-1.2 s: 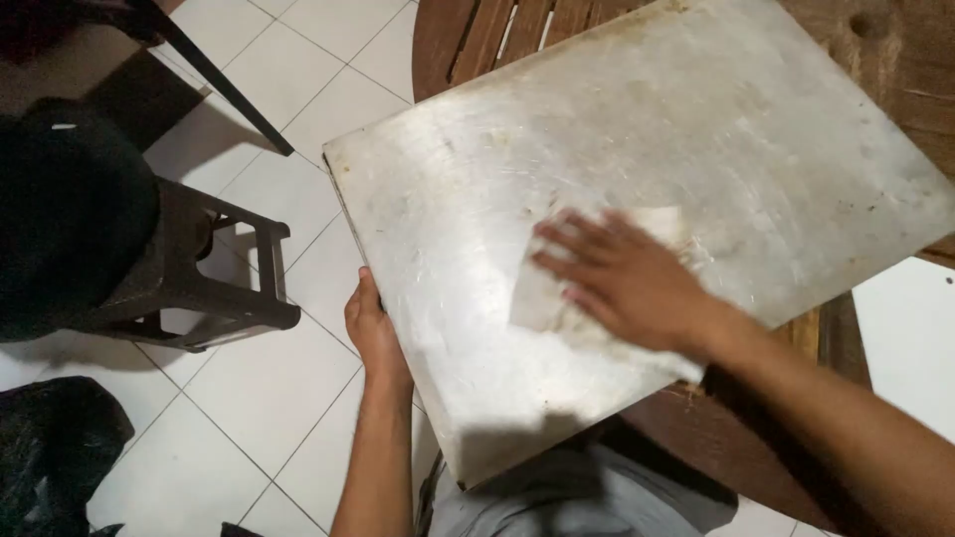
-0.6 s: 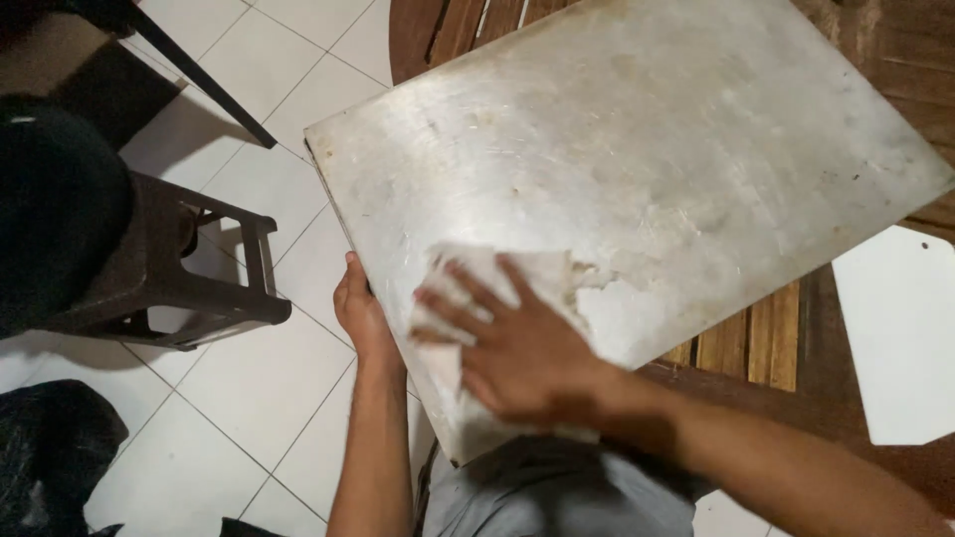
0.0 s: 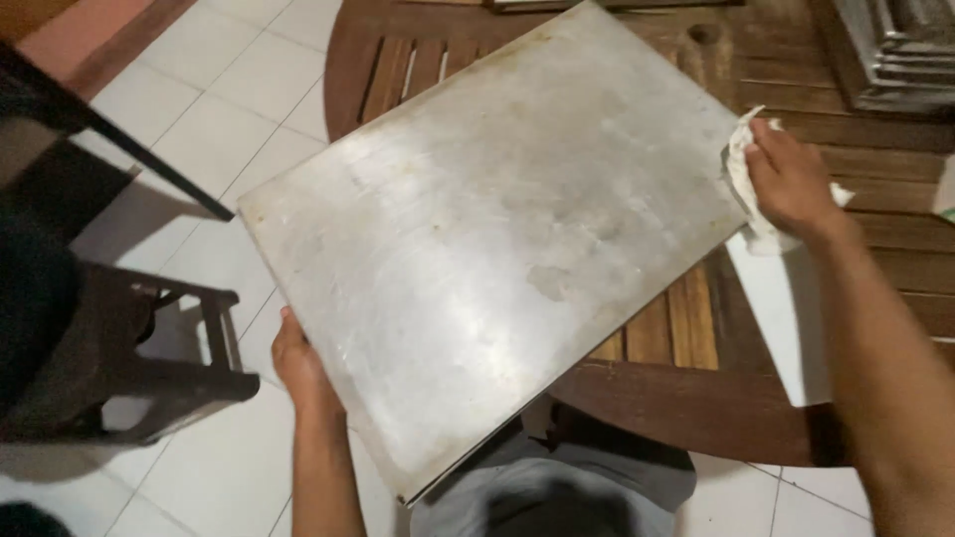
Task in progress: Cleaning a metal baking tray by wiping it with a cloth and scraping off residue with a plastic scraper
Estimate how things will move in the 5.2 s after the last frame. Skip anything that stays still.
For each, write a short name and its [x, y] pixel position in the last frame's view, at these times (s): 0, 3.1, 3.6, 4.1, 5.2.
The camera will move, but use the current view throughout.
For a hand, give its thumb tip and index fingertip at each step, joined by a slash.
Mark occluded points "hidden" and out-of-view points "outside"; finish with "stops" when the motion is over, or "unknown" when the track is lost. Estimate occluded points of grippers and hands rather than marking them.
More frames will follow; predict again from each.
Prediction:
shiny metal baking tray: [500, 239] [491, 248] [477, 160] [516, 124] [527, 207]
crumpled white wiping cloth: [764, 186] hidden hidden outside hidden
left hand: [289, 309]/[314, 308] [116, 366]/[102, 298] [53, 296]/[14, 246] [124, 133]/[120, 180] [266, 303]/[268, 335]

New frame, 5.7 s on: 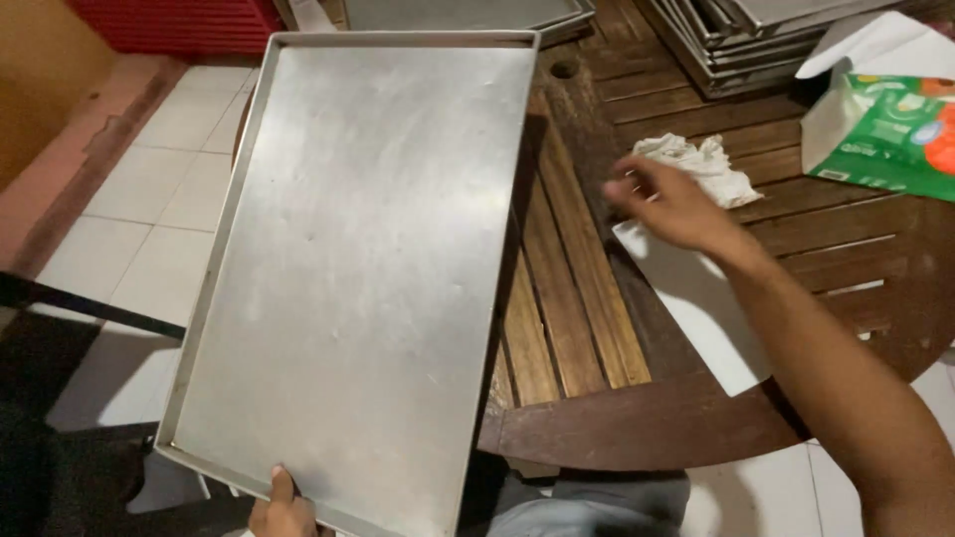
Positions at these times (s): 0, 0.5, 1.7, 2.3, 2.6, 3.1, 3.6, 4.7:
shiny metal baking tray: [370, 254] [397, 179] outside outside outside outside outside [484, 40]
right hand: [606, 197]/[612, 182] [497, 319]/[503, 210] [902, 5]/outside outside unknown

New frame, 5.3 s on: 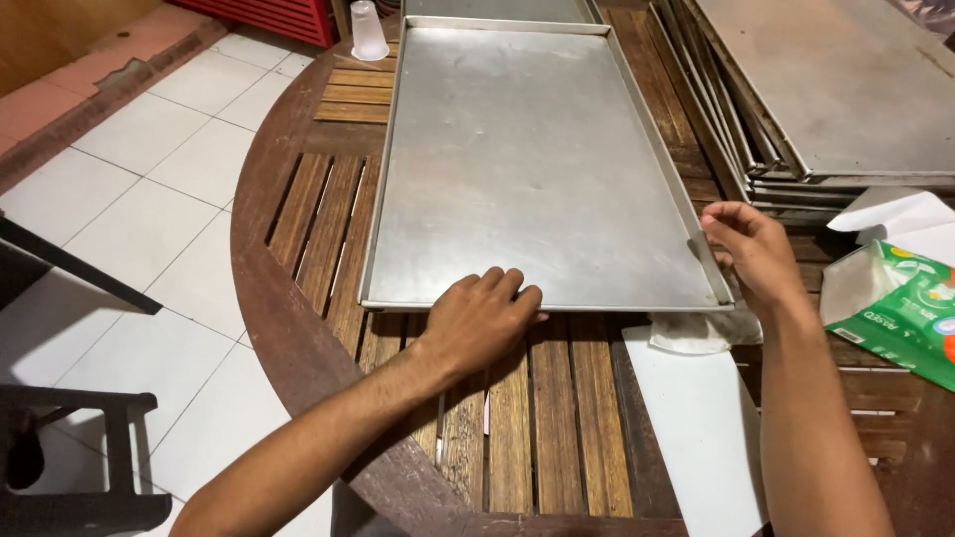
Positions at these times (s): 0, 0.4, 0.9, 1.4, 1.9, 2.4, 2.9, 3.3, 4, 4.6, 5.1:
shiny metal baking tray: [522, 149] [521, 160] [510, 206] [507, 187] [545, 100] [530, 54] [528, 42] [525, 41] [559, 43] stops
metal baking tray with brown residue: [836, 75] [836, 75] [836, 75] [836, 75] [836, 75] [836, 75] [836, 75] [836, 75] [836, 75] [890, 125] [877, 126]
left hand: [525, 313]/[525, 293] [534, 331]/[516, 310] [489, 394]/[489, 389] [521, 356]/[496, 338] [552, 214]/[533, 198] [522, 137]/[508, 130] [496, 121]/[494, 123] [486, 115]/[488, 117] [631, 122]/[627, 118] [801, 157]/[782, 174] [773, 180]/[769, 166]
right hand: [703, 226]/[703, 217] [691, 230]/[690, 219] [657, 254]/[650, 232] [671, 236]/[670, 214] [861, 193]/[866, 172] outside outside outside outside outside outside

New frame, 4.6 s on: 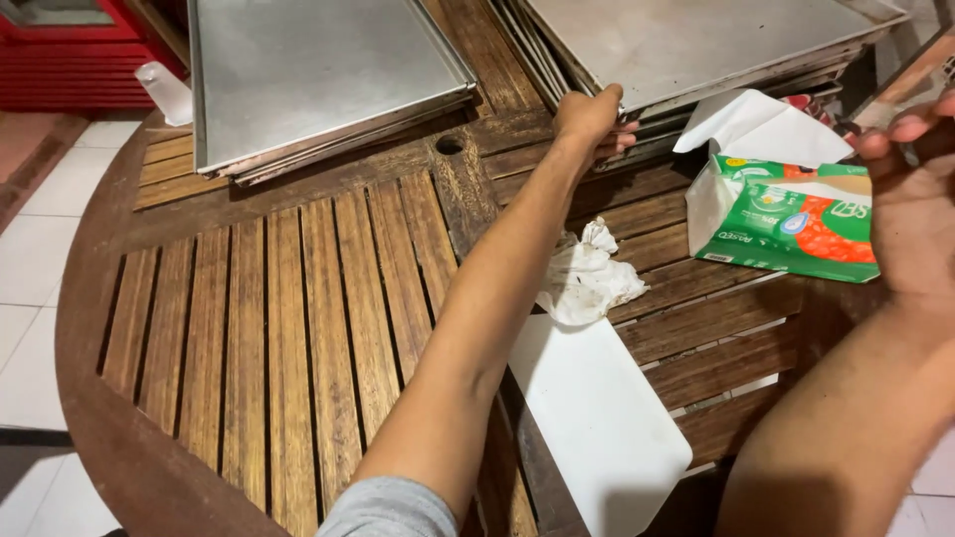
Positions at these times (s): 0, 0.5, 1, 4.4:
metal baking tray with brown residue: [694, 30] [680, 35] [709, 48] hidden
left hand: [618, 91]/[614, 112] [601, 124]/[594, 110] [576, 161]/[542, 117] unknown
right hand: outside/[951, 110] outside [764, 95]/[751, 95] [553, 434]/[584, 296]

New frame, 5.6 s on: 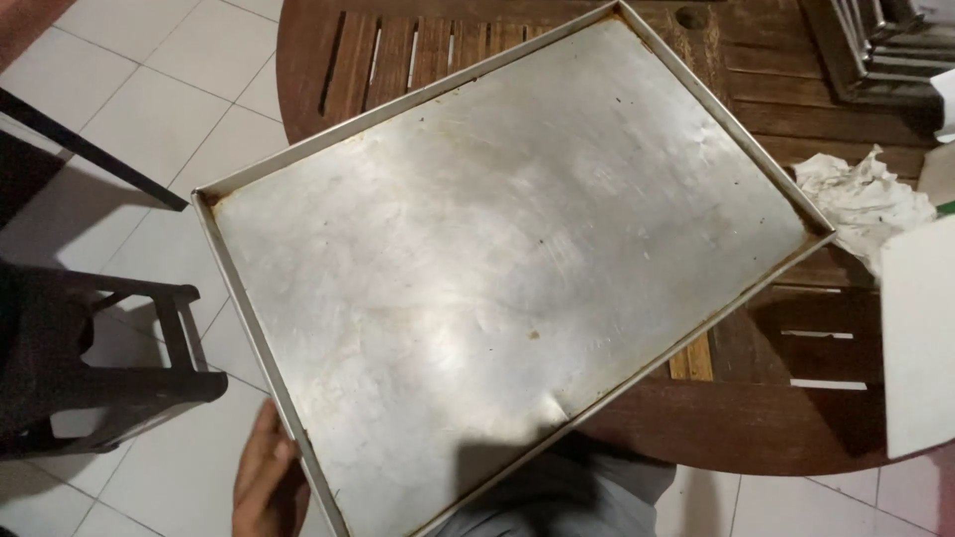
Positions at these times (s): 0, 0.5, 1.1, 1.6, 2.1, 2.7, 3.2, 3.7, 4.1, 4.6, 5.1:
white plastic scraper: hidden [886, 286] [804, 237] [751, 171] [747, 183] [742, 217] [735, 160] [741, 158] [742, 168] [728, 199] [730, 165]
metal baking tray with brown residue: [500, 268] [509, 268] [472, 306] [483, 301] [481, 299] [493, 327] [494, 329] [497, 329] [498, 327] [495, 330] [489, 330]
left hand: [299, 451]/[290, 403] [314, 406]/[244, 356] [247, 476]/[197, 392] [307, 240]/[283, 178] [469, 119]/[464, 120] [503, 145]/[497, 149] stops

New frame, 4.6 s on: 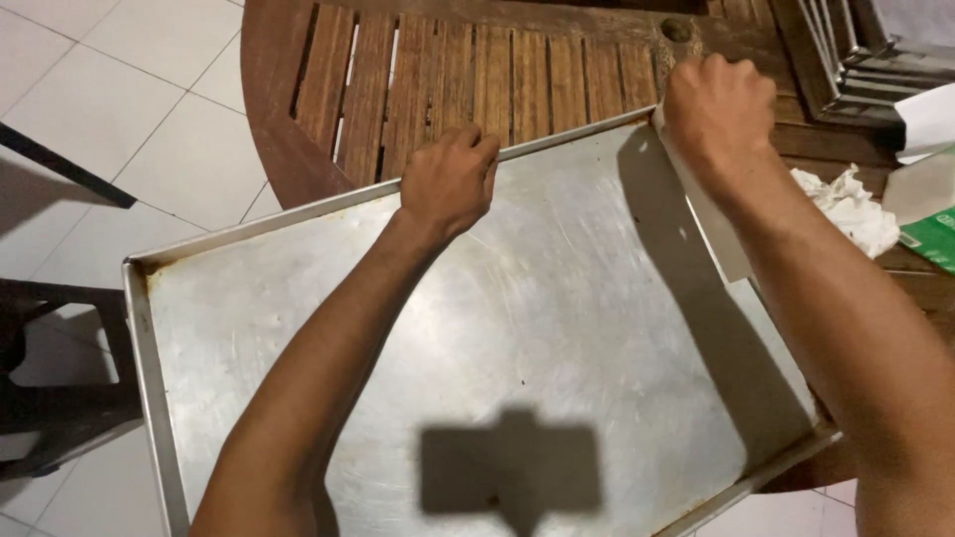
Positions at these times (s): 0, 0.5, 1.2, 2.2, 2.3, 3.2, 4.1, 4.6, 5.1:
white plastic scraper: [713, 216] [715, 182] [679, 200] [728, 230] [717, 219] [706, 180] [700, 184] [708, 191] [739, 219]
right hand: [700, 96]/[703, 105] [711, 95]/[724, 60] [682, 118]/[693, 93] [734, 147]/[731, 156] [719, 140]/[716, 145] [713, 101]/[723, 83] [706, 91]/[695, 82] [703, 99]/[709, 91] [707, 128]/[713, 128]

